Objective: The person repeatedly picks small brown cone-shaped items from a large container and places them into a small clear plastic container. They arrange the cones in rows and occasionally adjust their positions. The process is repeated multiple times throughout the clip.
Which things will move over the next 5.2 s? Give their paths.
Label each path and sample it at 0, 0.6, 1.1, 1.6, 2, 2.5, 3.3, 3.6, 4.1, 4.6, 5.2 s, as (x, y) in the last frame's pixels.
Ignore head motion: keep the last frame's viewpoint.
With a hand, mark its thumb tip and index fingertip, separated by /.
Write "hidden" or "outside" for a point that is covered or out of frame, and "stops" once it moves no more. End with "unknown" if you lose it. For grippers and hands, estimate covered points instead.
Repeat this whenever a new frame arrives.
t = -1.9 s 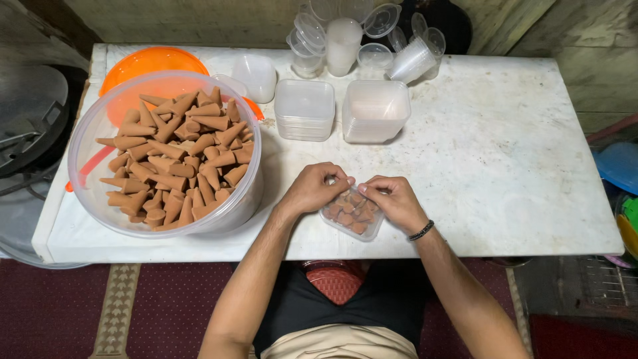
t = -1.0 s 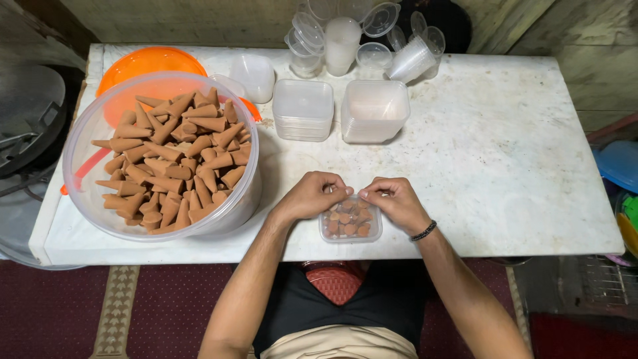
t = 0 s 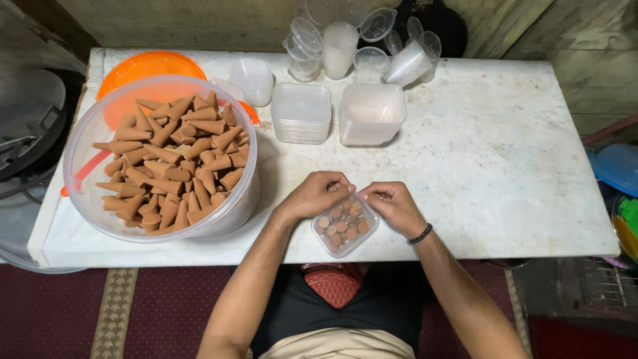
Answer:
lidded clear box of cones: (345, 225) (343, 228) (342, 230) (343, 231) (340, 231) (341, 233) (342, 232) (343, 232) (352, 225) (354, 224) (363, 208)
left hand: (348, 193)/(353, 195) (335, 195)/(341, 196) (347, 195)/(350, 195) (341, 193)/(343, 196) (342, 193)/(347, 194) (351, 198)/(353, 202) (342, 204)/(343, 204) (342, 203)/(343, 206) (357, 221)/(357, 191) (354, 230)/(349, 195) (348, 205)/(338, 184)
right hand: (361, 195)/(355, 198) (361, 189)/(355, 196) (359, 201)/(356, 204) (359, 195)/(359, 204) (361, 195)/(358, 206) (358, 205)/(356, 207) (356, 206)/(354, 207) (355, 209)/(353, 207) (361, 223)/(355, 199) (351, 244)/(356, 200) (364, 242)/(378, 208)

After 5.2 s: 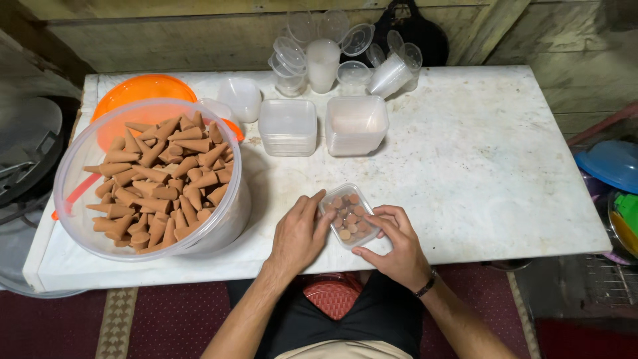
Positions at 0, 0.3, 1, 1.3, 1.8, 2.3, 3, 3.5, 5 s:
lidded clear box of cones: (350, 216) (354, 212) (418, 186) (466, 166) (522, 121) (534, 96) (532, 94) (534, 94) (537, 92)
left hand: (335, 215)/(324, 194) (353, 240)/(326, 193) (410, 216)/(393, 174) (459, 190)/(439, 155) (523, 141)/(500, 112) (534, 117)/(511, 91) (530, 114)/(508, 89) (533, 113)/(511, 88) (540, 112)/(511, 84)
right hand: (353, 250)/(364, 216) (360, 242)/(367, 216) (426, 215)/(427, 193) (472, 193)/(474, 174) (526, 149)/(528, 133) (541, 119)/(544, 104) (538, 117)/(543, 102) (541, 115)/(546, 101) (545, 116)/(554, 99)

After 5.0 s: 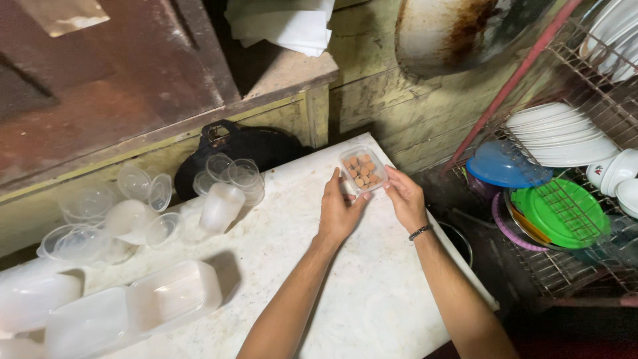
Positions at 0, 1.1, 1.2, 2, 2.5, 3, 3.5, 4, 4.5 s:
open small clear plastic box: hidden (177, 280) (182, 274) (175, 271) (174, 273) (175, 273) outside outside outside
stack of clear plastic boxes: (175, 296) (157, 303) (162, 297) (156, 297) (156, 299) (162, 304) (151, 295) stops
left hand: (368, 194)/(336, 170) (109, 358)/(64, 337) (109, 354)/(75, 332) (140, 333)/(69, 283) (139, 334)/(61, 286) (139, 336)/(59, 288) outside outside outside
right hand: (384, 185)/(385, 166) (162, 340)/(154, 306) (169, 329)/(157, 299) (157, 319)/(144, 295) (153, 322)/(140, 295) (153, 320)/(126, 290) outside outside outside

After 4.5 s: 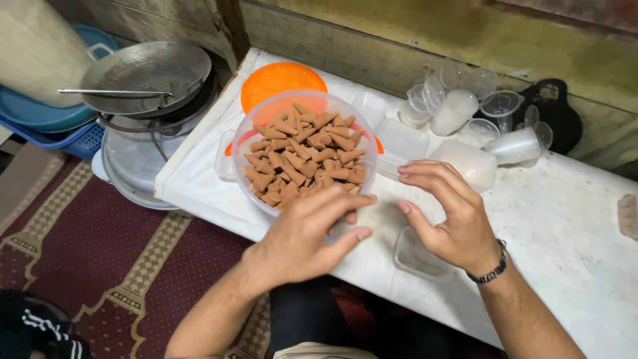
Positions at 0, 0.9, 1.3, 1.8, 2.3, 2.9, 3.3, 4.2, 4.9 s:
left hand: (370, 230)/(373, 203) (295, 171)/(295, 166) (315, 178)/(317, 168) (434, 245)/(422, 237) (438, 242)/(430, 230) (400, 267)/(417, 214) (400, 267)/(416, 213) (422, 296)/(435, 243) (277, 139)/(286, 129)
right hand: (401, 200)/(402, 182) (342, 133)/(326, 127) (365, 147)/(356, 138) (448, 257)/(454, 235) (440, 249)/(441, 235) (414, 244)/(413, 240) (411, 240)/(410, 240) (442, 218)/(447, 214) (349, 128)/(332, 124)

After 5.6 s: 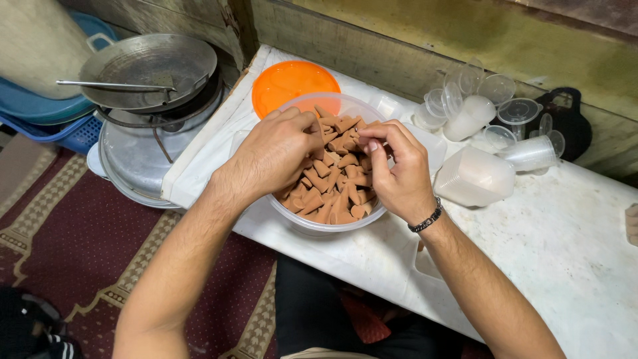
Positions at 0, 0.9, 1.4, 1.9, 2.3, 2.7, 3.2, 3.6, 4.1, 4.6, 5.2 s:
small brown cone: hidden (438, 217) (473, 257) (436, 250) (431, 248) stops
left hand: (308, 160)/(312, 154) (417, 213)/(419, 211) (452, 239)/(463, 222) (426, 235)/(427, 235) (423, 235)/(425, 236) (425, 235)/(426, 237) (425, 234)/(427, 236) (426, 234)/(427, 236) (426, 234)/(427, 236) (425, 235)/(425, 237) (429, 256)/(433, 233)
right hand: (375, 139)/(359, 134) (443, 224)/(455, 215) (476, 265)/(473, 250) (442, 253)/(439, 249) (439, 250)/(437, 247) (440, 252)/(439, 247) (440, 252)/(439, 247) (441, 250)/(439, 247) (440, 254)/(440, 248) (447, 250)/(455, 249) (451, 247)/(457, 247)

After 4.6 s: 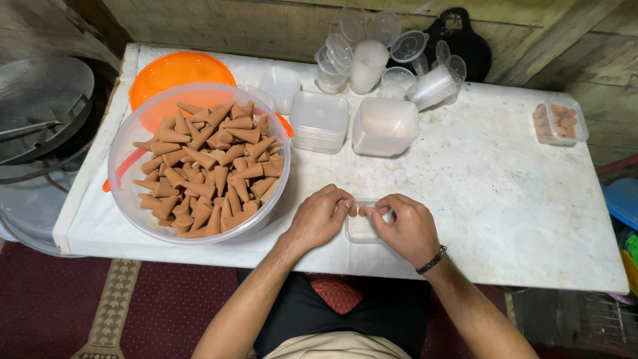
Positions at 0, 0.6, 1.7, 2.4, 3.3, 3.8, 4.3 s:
small brown cone: hidden hidden hidden (230, 183) (384, 203) (373, 214) (371, 214)
left hand: (348, 203)/(350, 204) (344, 227)/(345, 202) (218, 167)/(208, 168) (182, 178)/(178, 171) (364, 234)/(369, 218) (349, 210)/(349, 192) (348, 209)/(350, 193)
right hand: (372, 210)/(379, 207) (374, 206)/(380, 205) (355, 216)/(362, 191) (227, 186)/(222, 179) (382, 208)/(373, 195) (382, 218)/(379, 216) (380, 215)/(377, 215)

